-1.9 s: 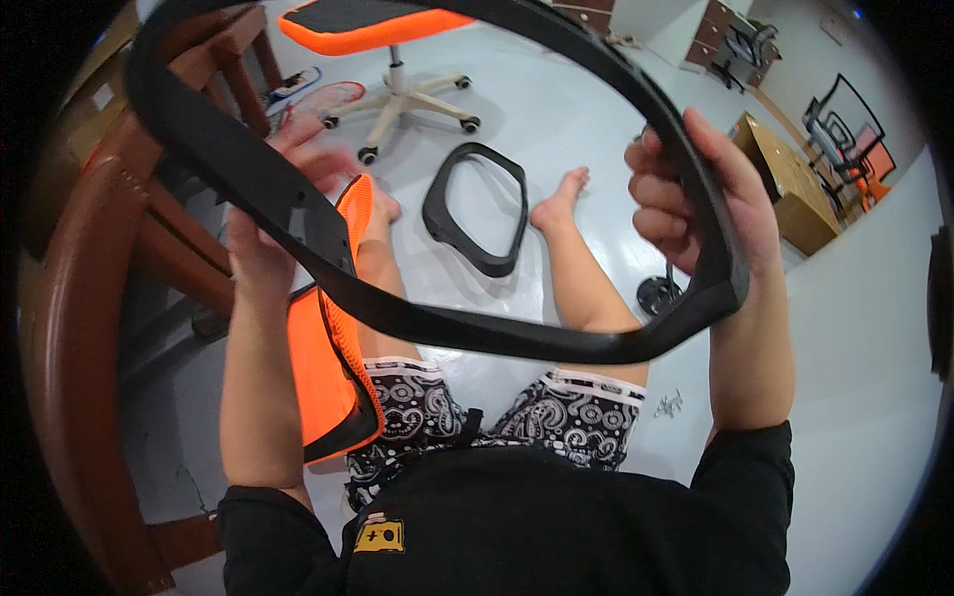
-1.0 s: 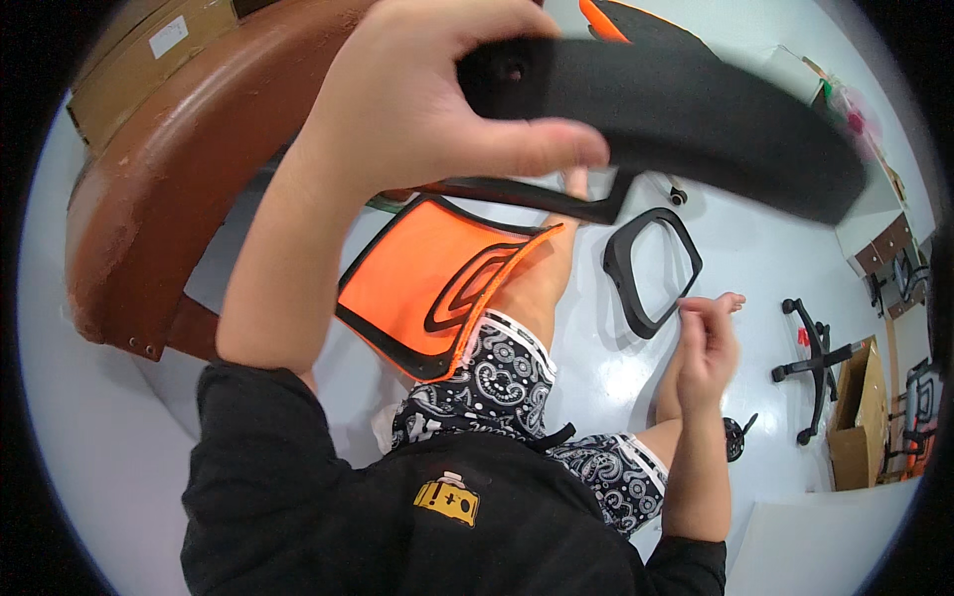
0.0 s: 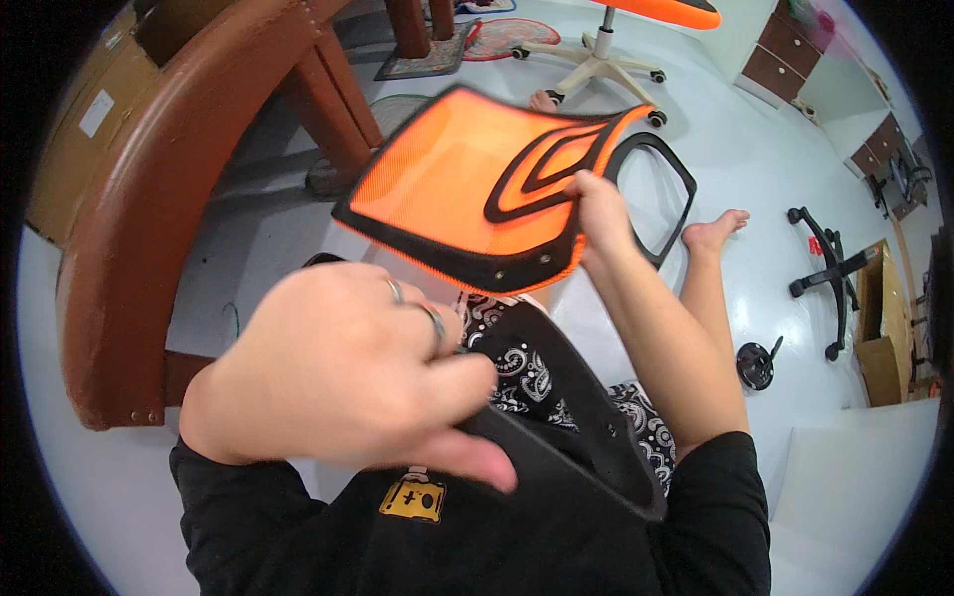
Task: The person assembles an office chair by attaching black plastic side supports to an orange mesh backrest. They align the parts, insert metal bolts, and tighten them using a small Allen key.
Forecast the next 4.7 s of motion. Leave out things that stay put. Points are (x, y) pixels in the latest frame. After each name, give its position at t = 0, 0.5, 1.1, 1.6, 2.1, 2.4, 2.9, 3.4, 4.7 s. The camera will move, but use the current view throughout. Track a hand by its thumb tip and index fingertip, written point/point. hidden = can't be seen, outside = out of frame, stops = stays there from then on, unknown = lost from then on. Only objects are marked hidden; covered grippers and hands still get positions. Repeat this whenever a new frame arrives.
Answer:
black plastic side support: (544, 425) (578, 334) (613, 377) (623, 295) (606, 141) (627, 200) (566, 146) (615, 180) (576, 194)
orange mesh backrest: (484, 186) (689, 181) (675, 238) (721, 179) (804, 190) (777, 263) (707, 215) (680, 273) (666, 284)
left hand: (461, 470)/(450, 374) (667, 460)/(647, 405) (594, 423)/(596, 379) (604, 212)/(628, 214) (689, 68)/(660, 34) (722, 187)/(683, 109) (678, 93)/(629, 63) (676, 187)/(650, 136) (547, 315)/(530, 295)
right hand: (563, 183)/(554, 174) (770, 288)/(774, 233) (733, 383)/(740, 331) (710, 345)/(733, 280) (578, 248)/(554, 300) (529, 407)/(515, 374) (761, 173)/(800, 130) (728, 254)/(761, 220) (624, 203)/(670, 183)

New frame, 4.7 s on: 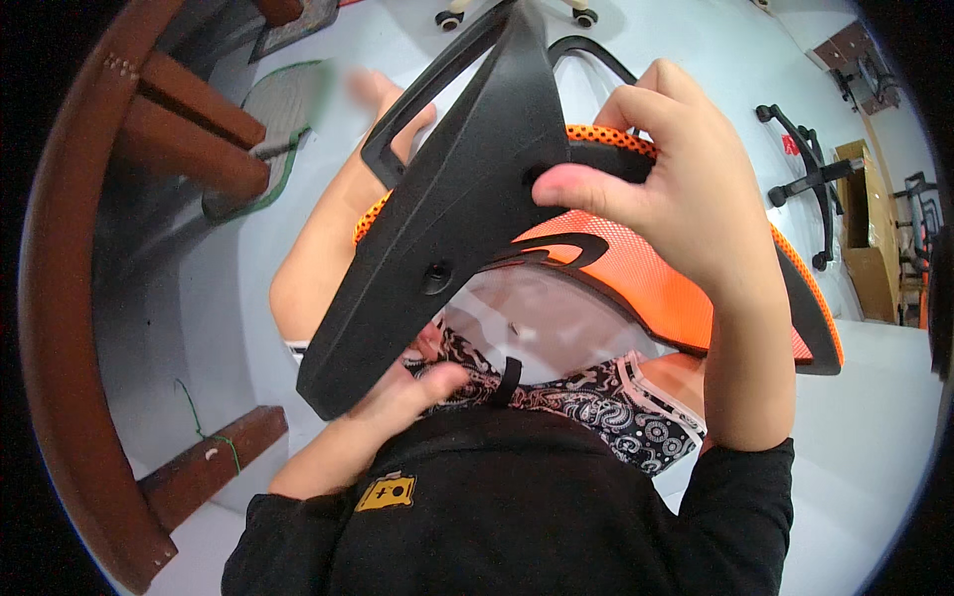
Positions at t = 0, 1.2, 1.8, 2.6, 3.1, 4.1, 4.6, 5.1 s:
black plastic side support: (455, 201) (468, 78) (495, 78) (490, 76) (496, 65) (493, 65) (491, 66) (499, 54)
orange mesh backrest: (626, 261) (650, 225) (649, 206) (653, 209) (645, 189) (642, 191) (642, 190) (613, 193)
left hand: (462, 368)/(441, 326) (389, 174)/(408, 137) (472, 120)/(452, 97) (472, 116)/(466, 94) (490, 100)/(487, 76) (453, 97)/(458, 64) (451, 97)/(455, 60) (513, 77)/(513, 64)
right hand: (539, 200)/(619, 141) (504, 352)/(501, 328) (499, 345)/(504, 327) (634, 128)/(698, 92) (589, 111)/(650, 76) (569, 114)/(642, 58) (562, 114)/(645, 54) (621, 94)/(670, 51)

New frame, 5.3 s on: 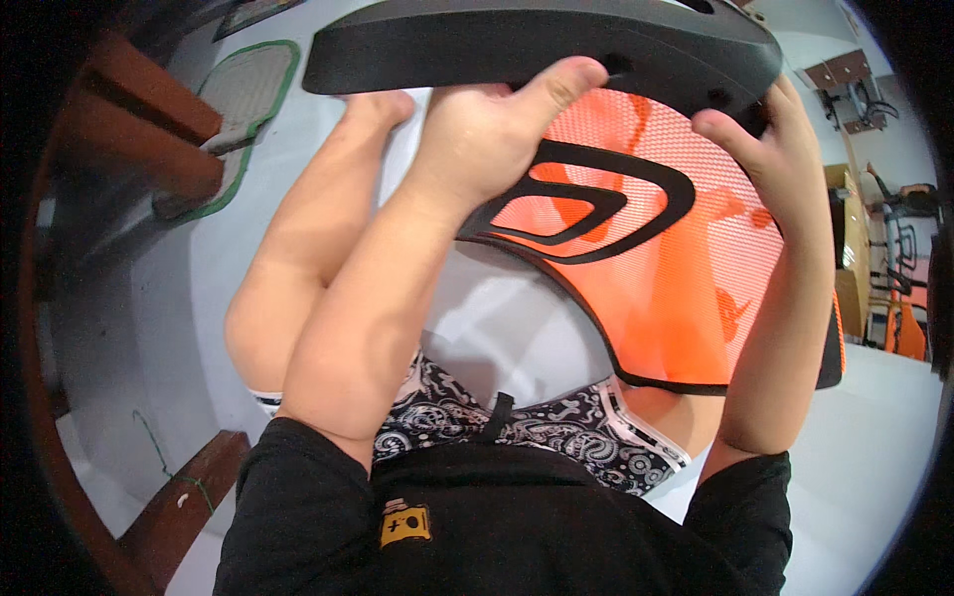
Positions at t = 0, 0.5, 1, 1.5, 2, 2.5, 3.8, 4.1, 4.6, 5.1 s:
black plastic side support: (559, 42) (568, 40) (559, 38) (555, 47) (555, 64) (523, 50) (722, 65) stops
orange mesh backrest: (671, 231) (664, 223) (667, 223) (669, 224) (683, 239) (683, 238) (654, 241) (649, 235) stops
left hand: (602, 70)/(589, 70) (573, 61)/(562, 28) (585, 67)/(552, 46) (553, 171)/(507, 106) (727, 132)/(637, 56) (666, 119)/(622, 47) (572, 86)/(540, 35) (546, 89)/(517, 37) (529, 90)/(502, 39) (540, 98)/(512, 41)
right hand: (691, 124)/(729, 82) (694, 118)/(727, 66) (688, 119)/(727, 88) (687, 117)/(729, 80) (671, 110)/(726, 101) (680, 113)/(719, 85) (717, 101)/(733, 74) (718, 100)/(732, 71) (722, 100)/(734, 75) (741, 87)/(748, 69)

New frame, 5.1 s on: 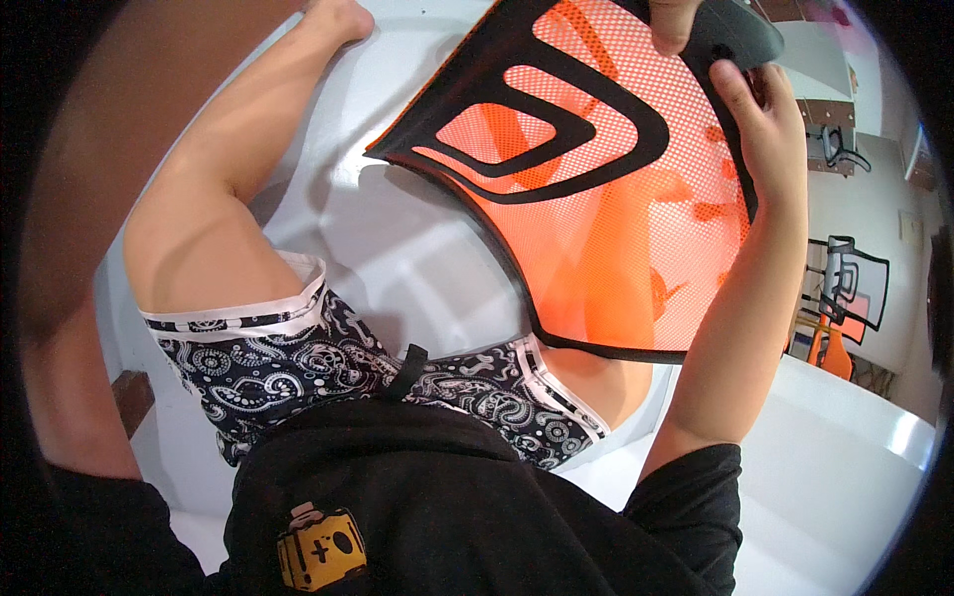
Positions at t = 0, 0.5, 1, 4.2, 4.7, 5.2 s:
orange mesh backrest: (601, 176) (634, 179) (646, 195) hidden hidden hidden
metal bolt: hidden (801, 128) (761, 66) (712, 44) stops
left hand: outside (632, 26)/outside (645, 33)/outside unknown
right hand: (730, 65)/(738, 56) (816, 99)/(813, 82) (779, 83)/(778, 61) (690, 43)/(717, 53) (693, 38)/(721, 54) (688, 42)/(716, 62)

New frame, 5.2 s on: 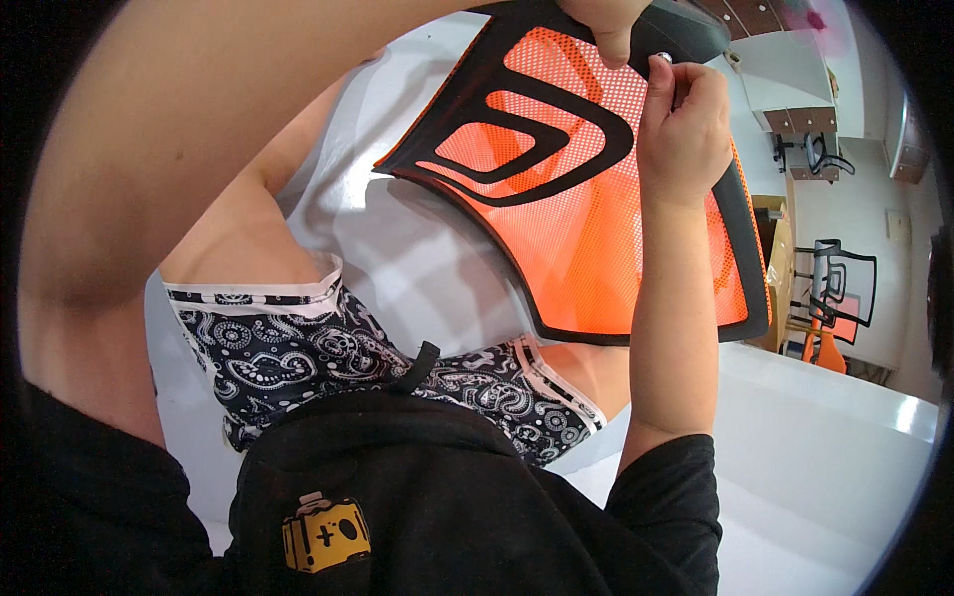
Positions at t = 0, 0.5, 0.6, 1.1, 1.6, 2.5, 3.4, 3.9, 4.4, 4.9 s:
black plastic side support: hidden (674, 30) (673, 29) (673, 32) (672, 33) (543, 15) (549, 2) (583, 15) (607, 20) (615, 20)
orange mesh backrest: hidden (587, 179) (588, 179) (586, 180) (596, 183) (613, 194) (621, 188) (591, 183) (584, 180) (575, 186)
right hand: (646, 60)/(670, 74) (650, 56)/(673, 67) (653, 57)/(677, 60) (652, 54)/(673, 66) (656, 63)/(705, 72) (637, 84)/(669, 90) (627, 76)/(673, 74) (640, 78)/(677, 78) (690, 124)/(682, 105) (607, 97)/(607, 74)

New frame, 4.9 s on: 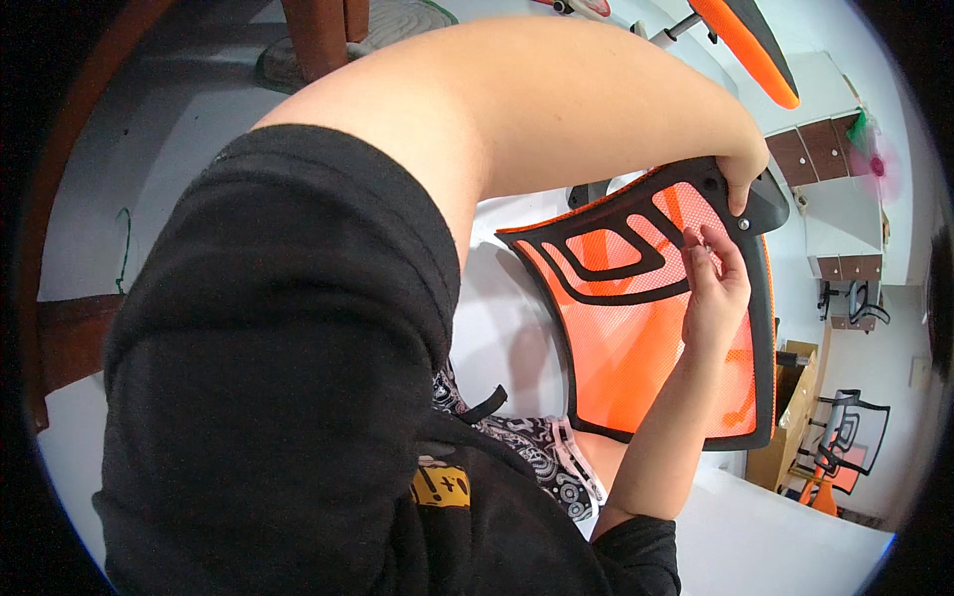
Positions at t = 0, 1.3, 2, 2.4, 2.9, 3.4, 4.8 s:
black plastic side support: (715, 179) (751, 191) (736, 179) (707, 165) (693, 158) (691, 156) (680, 154)
orange mesh backrest: (648, 305) (655, 302) (654, 303) (676, 310) (680, 317) (687, 317) (693, 309)
metal bolt: (744, 223) hidden hidden hidden (728, 222) stops
metal bolt: (704, 244) (712, 183) (707, 188) (696, 187) (694, 178) stops
left hand: (726, 221)/(719, 175) (725, 226)/(712, 176) (726, 224)/(707, 175) (714, 213)/(702, 162) (710, 206)/(693, 161) (709, 202)/(692, 154) (713, 206)/(696, 153)
right hand: (693, 244)/(698, 225) (702, 199)/(707, 188) (695, 194)/(712, 195) (690, 194)/(706, 201) (686, 192)/(700, 196) stops

